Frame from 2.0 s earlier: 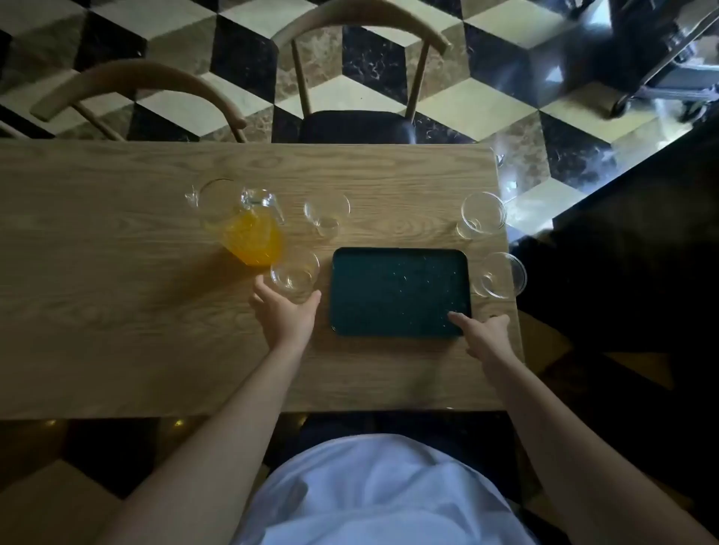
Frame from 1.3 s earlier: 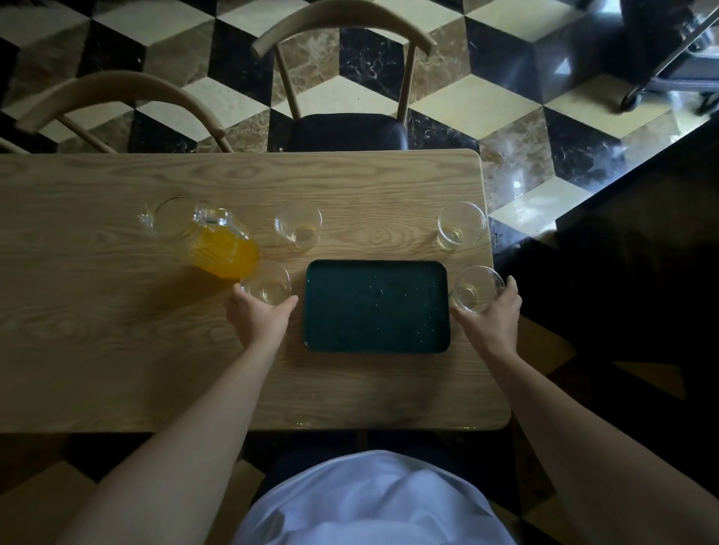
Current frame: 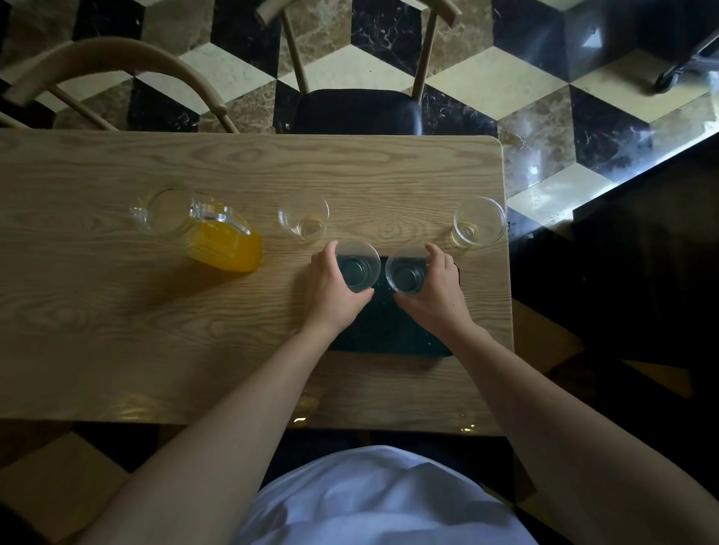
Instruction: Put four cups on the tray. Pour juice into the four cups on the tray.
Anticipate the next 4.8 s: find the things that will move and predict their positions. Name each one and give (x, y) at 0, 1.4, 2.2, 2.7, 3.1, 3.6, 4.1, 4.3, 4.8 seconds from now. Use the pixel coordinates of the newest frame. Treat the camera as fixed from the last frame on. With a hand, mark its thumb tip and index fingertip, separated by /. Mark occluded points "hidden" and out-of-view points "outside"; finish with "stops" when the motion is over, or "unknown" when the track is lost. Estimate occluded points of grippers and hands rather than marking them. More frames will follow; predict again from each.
clear plastic cup: (304, 217) (319, 186) (345, 331) stops
clear plastic cup: (477, 222) (463, 195) (419, 332) (409, 330) (406, 329) (405, 337) stops
ribbed glass pitcher: (204, 230) (204, 230) (204, 230) (204, 230) (204, 230) (204, 230) (203, 228) (196, 227) (191, 214)
left hand: (374, 291)/(334, 244) (342, 196)/(292, 150) (373, 352)/(330, 292) (375, 349)/(331, 282) (379, 342)/(335, 285) (239, 303)/(237, 298) (144, 237)/(168, 224) (127, 237)/(163, 221) (106, 220)/(157, 202)
right hand: (396, 294)/(430, 244) (440, 209)/(484, 165) (398, 355)/(434, 293) (387, 354)/(420, 292) (384, 354)/(417, 293) (362, 288)/(380, 262) (217, 223)/(216, 216) (203, 220)/(192, 211) (174, 197)/(160, 191)

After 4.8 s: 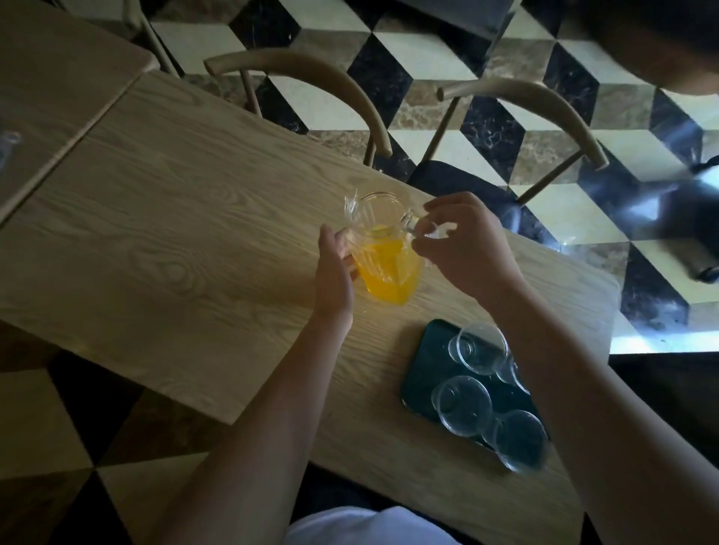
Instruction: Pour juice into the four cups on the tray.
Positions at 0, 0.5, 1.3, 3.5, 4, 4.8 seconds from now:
ribbed glass pitcher: (384, 247) (570, 290) (637, 522) outside outside (608, 535)
left hand: (326, 226)/(357, 223) (511, 263)/(518, 262) (559, 473)/(588, 478) unknown
right hand: (415, 239)/(412, 231) (678, 294)/(682, 306) outside (587, 475)/(601, 497) (586, 468)/(601, 490) (607, 471)/(640, 512)

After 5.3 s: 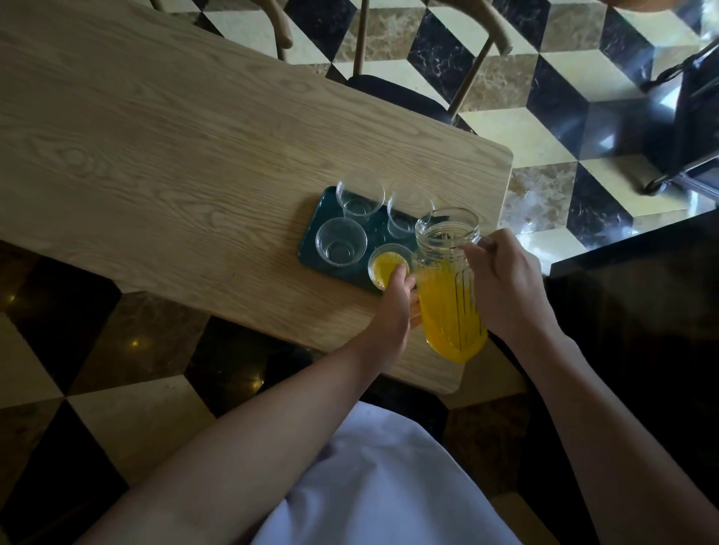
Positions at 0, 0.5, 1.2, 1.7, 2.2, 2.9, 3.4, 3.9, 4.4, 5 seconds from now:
ribbed glass pitcher: (451, 287) (473, 261) (482, 256) (480, 251) (481, 258) (481, 261) (482, 259) (484, 243) (473, 225) (433, 237)
left hand: (400, 265)/(423, 275) (424, 246)/(449, 254) (428, 246)/(459, 252) unknown
right hand: (469, 241)/(478, 259) (464, 197)/(479, 211) (453, 192)/(467, 206) (445, 192)/(462, 207) (443, 194)/(460, 205) (447, 192)/(443, 198) (447, 183)/(461, 198) (460, 161)/(476, 178) (455, 142)/(475, 164) (402, 162)/(413, 175)

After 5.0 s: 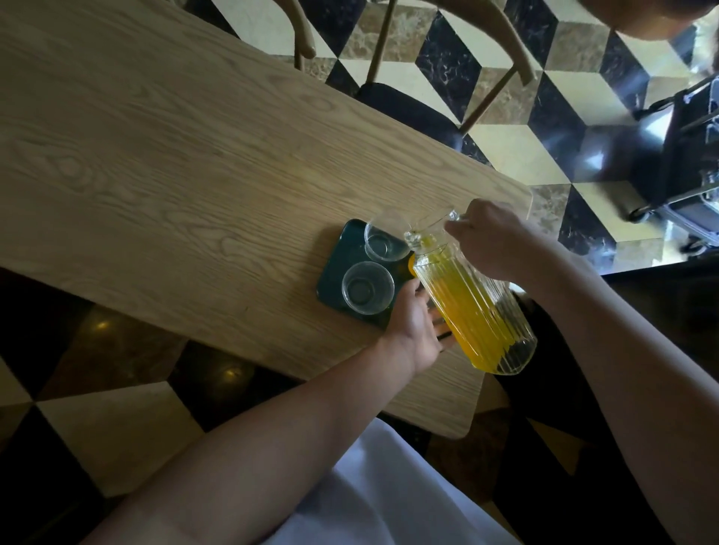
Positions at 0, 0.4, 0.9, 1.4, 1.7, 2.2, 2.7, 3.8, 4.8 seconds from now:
ribbed glass pitcher: (471, 301) (460, 301) (461, 303) (462, 302) (462, 301) (462, 298) (465, 290) (446, 354) (433, 361)
left hand: (414, 279)/(438, 286) (406, 281)/(434, 291) (404, 284)/(435, 294) (404, 284)/(429, 297) (404, 282)/(423, 298) (403, 279)/(421, 296) (405, 271)/(428, 284) (401, 340)/(414, 334) (393, 351)/(395, 352)
right hand: (448, 224)/(456, 236) (429, 223)/(446, 236) (426, 224)/(442, 238) (424, 219)/(437, 234) (423, 218)/(435, 233) (421, 207)/(426, 223) (428, 205)/(442, 220) (415, 272)/(433, 290) (400, 297)/(398, 292)

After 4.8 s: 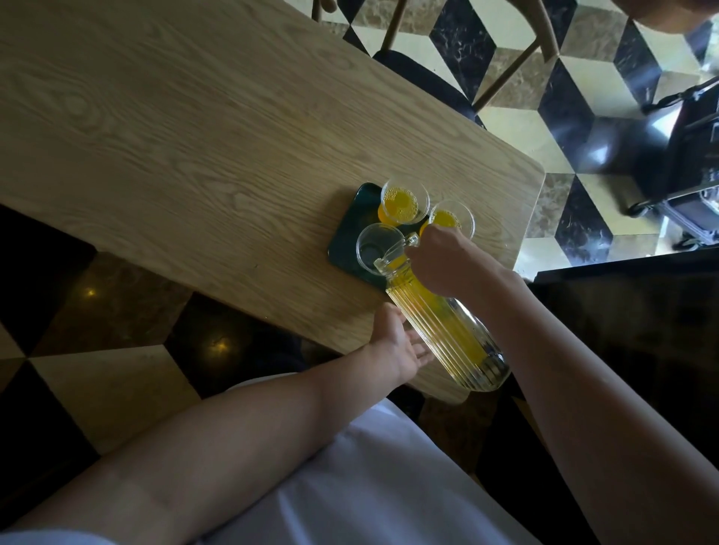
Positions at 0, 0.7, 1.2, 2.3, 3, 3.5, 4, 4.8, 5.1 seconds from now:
ribbed glass pitcher: (444, 323) (448, 319) (448, 316) (456, 299) (444, 278) (436, 271) (485, 295) (356, 179) (320, 128)
left hand: (405, 312)/(404, 316) (409, 310)/(407, 314) (408, 307)/(408, 311) (416, 300)/(439, 293) (432, 296)/(454, 285) (440, 292)/(455, 284) (461, 320)/(472, 317) (341, 105)/(360, 167) (289, 49)/(303, 107)
right hand: (417, 257)/(413, 253) (409, 251)/(406, 245) (408, 245)/(410, 243) (408, 229)/(411, 238) (376, 228)/(382, 229) unknown

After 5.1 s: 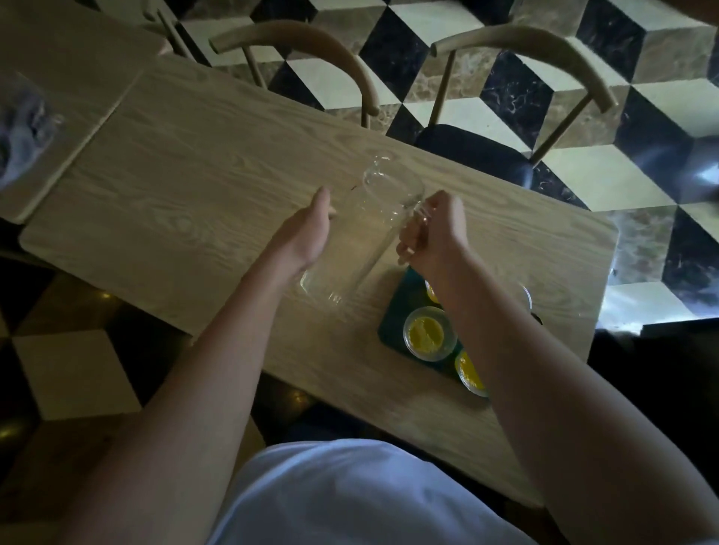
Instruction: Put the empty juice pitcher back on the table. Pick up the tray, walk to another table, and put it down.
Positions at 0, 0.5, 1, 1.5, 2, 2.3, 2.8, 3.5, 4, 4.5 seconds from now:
clear plastic cup: (433, 292) (433, 292) (433, 292) (433, 292) (433, 292) (433, 292) (433, 292) (433, 292) (447, 282) (453, 278)
clear plastic cup: (521, 297) (521, 297) (521, 297) (521, 297) (521, 297) (521, 297) (521, 297) (521, 297) (502, 302) (510, 296)
ribbed glass pitcher: (359, 234) (364, 218) (355, 214) (339, 210) stops
dark green tray: (449, 327) (449, 327) (449, 327) (449, 327) (449, 327) (449, 327) (449, 327) (449, 327) (459, 330) (466, 329)
left hand: (326, 186)/(345, 218) (317, 220)/(339, 209) (317, 222)/(334, 209) (307, 215)/(321, 204) (311, 219)/(325, 197) (315, 255)/(322, 258) (378, 315)/(388, 319) (392, 305)/(394, 282) (391, 314)/(397, 275) (391, 313)/(400, 272)
right hand: (424, 214)/(419, 218) (411, 202)/(411, 215) (394, 199)/(396, 213) (374, 193)/(367, 213) (376, 194)/(369, 210) (415, 190)/(402, 201) (545, 359)/(538, 355) (534, 377)/(548, 356) (529, 379)/(537, 346) (540, 375)/(547, 341)

